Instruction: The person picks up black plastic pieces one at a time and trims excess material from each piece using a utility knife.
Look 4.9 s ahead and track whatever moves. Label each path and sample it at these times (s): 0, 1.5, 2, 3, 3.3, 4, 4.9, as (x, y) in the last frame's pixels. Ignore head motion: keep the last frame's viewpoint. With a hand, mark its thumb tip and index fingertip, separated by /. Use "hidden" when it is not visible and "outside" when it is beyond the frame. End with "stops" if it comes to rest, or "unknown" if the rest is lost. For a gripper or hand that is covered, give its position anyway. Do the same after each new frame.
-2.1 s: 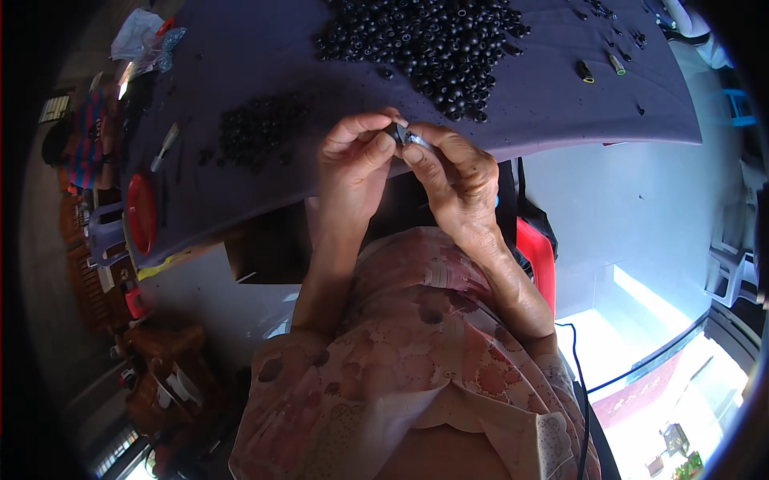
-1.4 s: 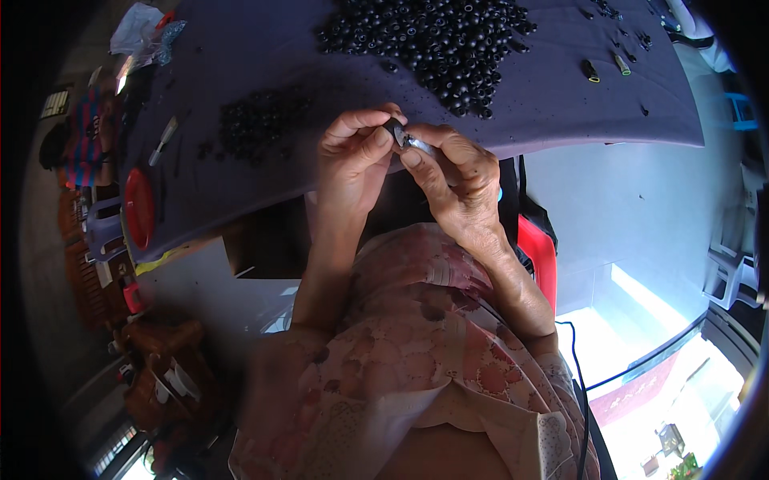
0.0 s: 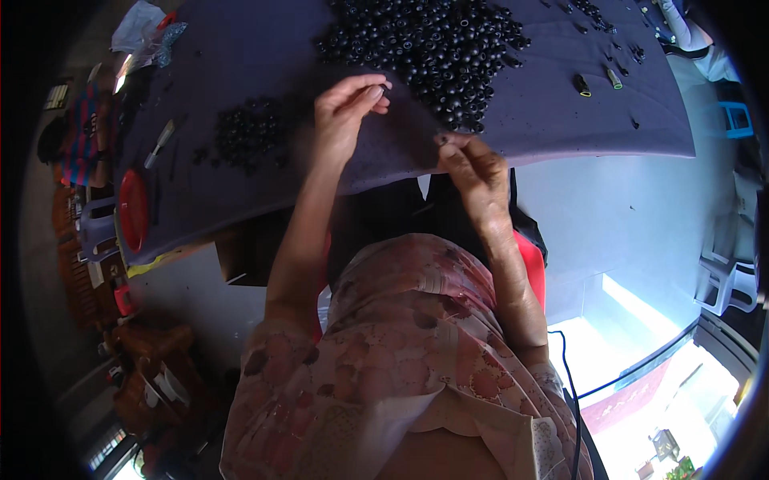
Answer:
white and blue utility knife: (446, 142) (420, 167) (417, 163) (411, 162) (411, 161) (429, 151) (428, 143)
black plastic piece: (384, 90) (406, 160) (405, 155) (392, 152) (389, 153) hidden hidden
left hand: (379, 90)/(386, 80) (392, 161)/(382, 137) (388, 156)/(380, 134) (378, 156)/(369, 128) (377, 154)/(369, 130) (396, 113)/(400, 100) (400, 134)/(408, 114)
right hand: (446, 146)/(439, 140) (408, 179)/(412, 157) (405, 174)/(406, 156) (400, 174)/(398, 154) (397, 174)/(397, 152) (429, 160)/(428, 153) (423, 155)/(424, 138)

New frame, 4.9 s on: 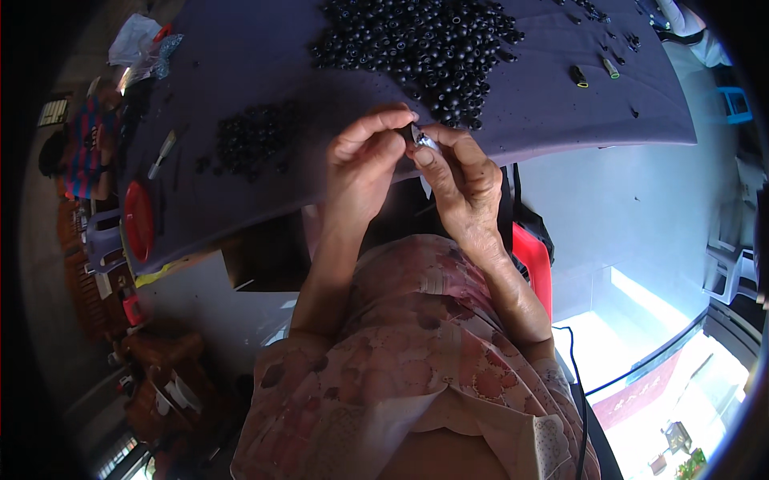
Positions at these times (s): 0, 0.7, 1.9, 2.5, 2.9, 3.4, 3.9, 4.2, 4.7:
white and blue utility knife: (427, 142) (416, 164) (412, 145) (413, 154) (443, 158) (476, 150) (457, 149) (451, 152) (433, 168)
black plastic piece: (407, 132) (390, 140) (392, 139) (346, 143) hidden hidden hidden hidden hidden
black plastic piece: hidden hidden hidden hidden hidden hidden (429, 150) (417, 148) (401, 150)
left hand: (398, 134)/(405, 114) (377, 151)/(378, 130) (379, 144)/(377, 128) (349, 151)/(346, 141) (354, 127)/(353, 117) (440, 127)/(445, 119) (428, 160)/(428, 130) (418, 161)/(414, 131) (402, 164)/(388, 141)
right hand: (422, 154)/(422, 137) (407, 176)/(413, 155) (408, 156)/(404, 143) (396, 158)/(399, 157) (424, 164)/(428, 158) (459, 154)/(462, 147) (442, 148)/(441, 141) (435, 156)/(431, 145) (431, 179)/(425, 157)

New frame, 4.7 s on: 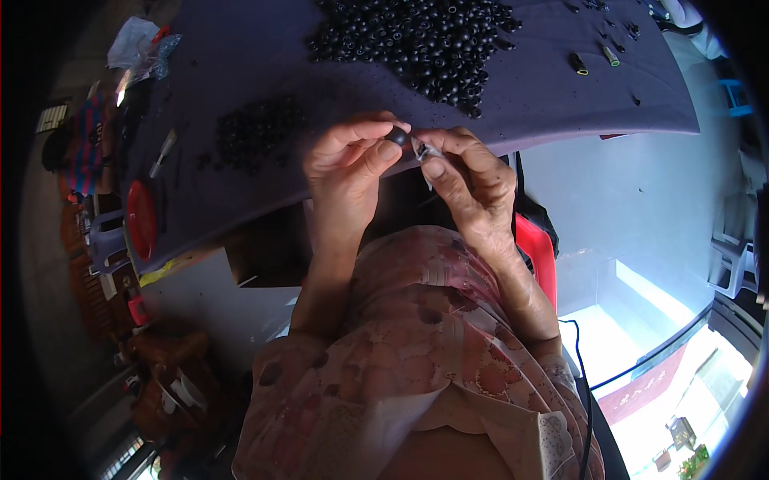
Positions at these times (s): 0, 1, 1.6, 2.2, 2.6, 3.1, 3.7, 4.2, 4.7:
white and blue utility knife: (429, 154) (424, 163) (421, 160) (416, 154) (410, 149) (441, 141) (444, 133) (433, 149) (429, 161)
black plastic piece: (395, 136) (393, 144) (393, 144) (393, 143) (339, 132) hidden hidden hidden hidden
black plastic piece: hidden hidden hidden hidden hidden hidden (415, 100) (409, 134) (404, 143)
left hand: (397, 150)/(383, 127) (394, 158)/(381, 131) (392, 157)/(377, 133) (388, 154)/(372, 123) (339, 140)/(335, 127) (412, 113)/(417, 101) (418, 105)/(419, 95) (399, 147)/(396, 121) (393, 156)/(390, 131)
right hand: (427, 164)/(420, 143) (412, 173)/(413, 156) (410, 168)/(409, 155) (415, 162)/(406, 148) (412, 156)/(412, 148) (445, 148)/(442, 139) (446, 139)/(442, 134) (427, 157)/(425, 142) (418, 173)/(420, 157)

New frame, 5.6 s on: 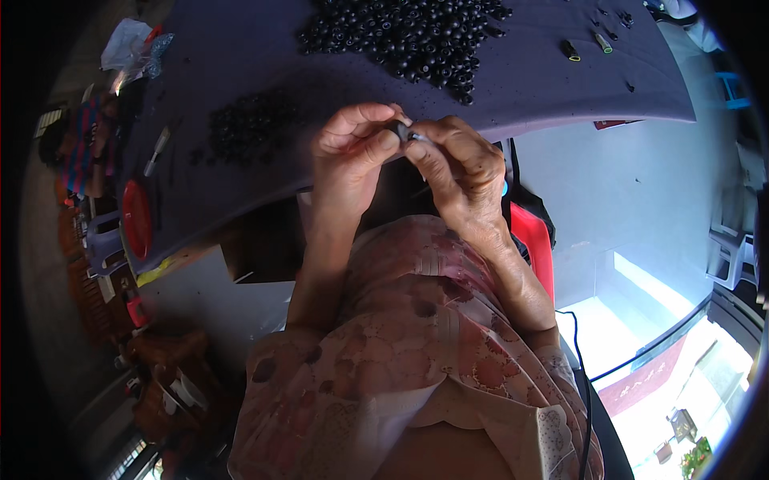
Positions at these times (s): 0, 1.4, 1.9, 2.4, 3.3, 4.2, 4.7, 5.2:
white and blue utility knife: (417, 137) (440, 133) (444, 133) (442, 127) (440, 135) (420, 148) (416, 142) (412, 131)
black plastic piece: hidden hidden hidden (396, 105) (385, 123) (388, 130) stops
left hand: (391, 138)/(382, 108) (388, 88)/(392, 74) (372, 84)/(378, 73) (386, 107)/(391, 91) (380, 132)/(376, 104) (382, 141)/(376, 120) (383, 137)/(372, 117) (387, 137)/(373, 121)
right hand: (411, 148)/(409, 135) (416, 139)/(413, 137) (418, 138)/(417, 137) (411, 126)/(409, 122) (423, 148)/(424, 121) (409, 159)/(409, 140) (406, 151)/(404, 135) (407, 144)/(404, 131)

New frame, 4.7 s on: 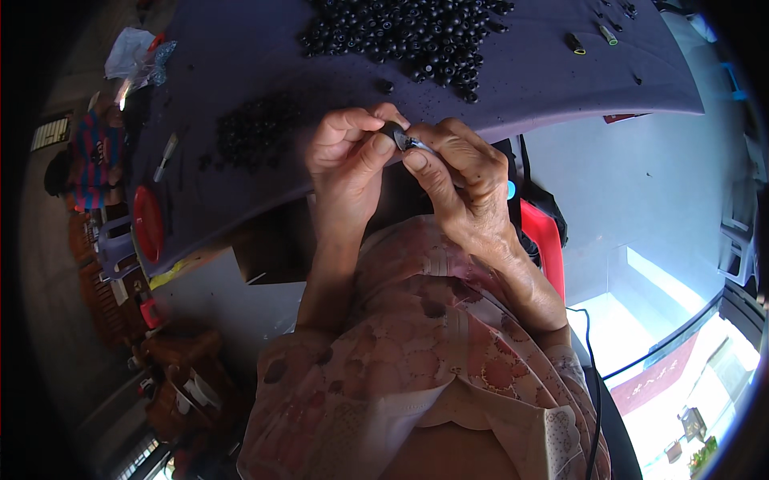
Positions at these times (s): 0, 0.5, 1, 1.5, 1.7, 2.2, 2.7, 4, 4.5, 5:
white and blue utility knife: (419, 145) (416, 134) (422, 126) (425, 142) (439, 135) (445, 134) (426, 143) (419, 142) (417, 139) (417, 127)
black plastic piece: (390, 131) (397, 131) (385, 128) (343, 112) (343, 112) hidden hidden hidden hidden hidden
black plastic piece: (384, 86) (384, 86) (384, 86) (384, 86) (384, 86) (389, 86) (397, 121) (393, 125) (395, 123) (398, 120)
left hand: (386, 141)/(374, 122) (391, 141)/(376, 125) (381, 141)/(368, 120) (299, 125)/(299, 116) (312, 113)/(312, 105) (388, 90)/(389, 79) (390, 133)/(385, 104) (387, 137)/(377, 116) (389, 133)/(380, 117) (394, 132)/(384, 114)
right hand: (409, 154)/(408, 138) (411, 147)/(408, 134) (395, 130)/(403, 146) (400, 148)/(400, 150) (417, 143)/(418, 146) (424, 139)/(425, 137) (421, 153)/(424, 134) (410, 151)/(410, 137) (411, 147)/(409, 134) (417, 137)/(413, 129)

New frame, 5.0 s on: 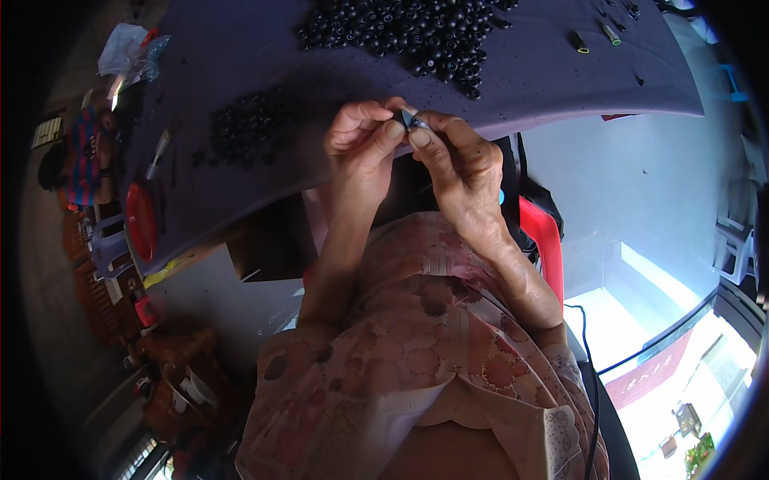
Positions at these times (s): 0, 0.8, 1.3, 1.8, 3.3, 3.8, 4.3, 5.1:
white and blue utility knife: (418, 124) (417, 139) (437, 138) (447, 136) (453, 133) (450, 130) (436, 130) (440, 149)
black plastic piece: (401, 116) (338, 113) hidden hidden hidden hidden hidden hidden
black plastic piece: hidden hidden hidden hidden (412, 72) (388, 81) (395, 116) (405, 132)
left hand: (395, 128)/(384, 110) (348, 125)/(344, 112) (313, 108)/(312, 95) (345, 89)/(341, 74) (418, 77)/(416, 61) (386, 88)/(388, 73) (392, 127)/(390, 98) (400, 142)/(391, 110)
right hand: (419, 134)/(415, 125) (396, 144)/(393, 145) (413, 142)/(412, 142) (423, 138)/(422, 141) (430, 135)/(428, 138) (427, 135)/(426, 138) (429, 140)/(431, 126) (413, 150)/(420, 141)

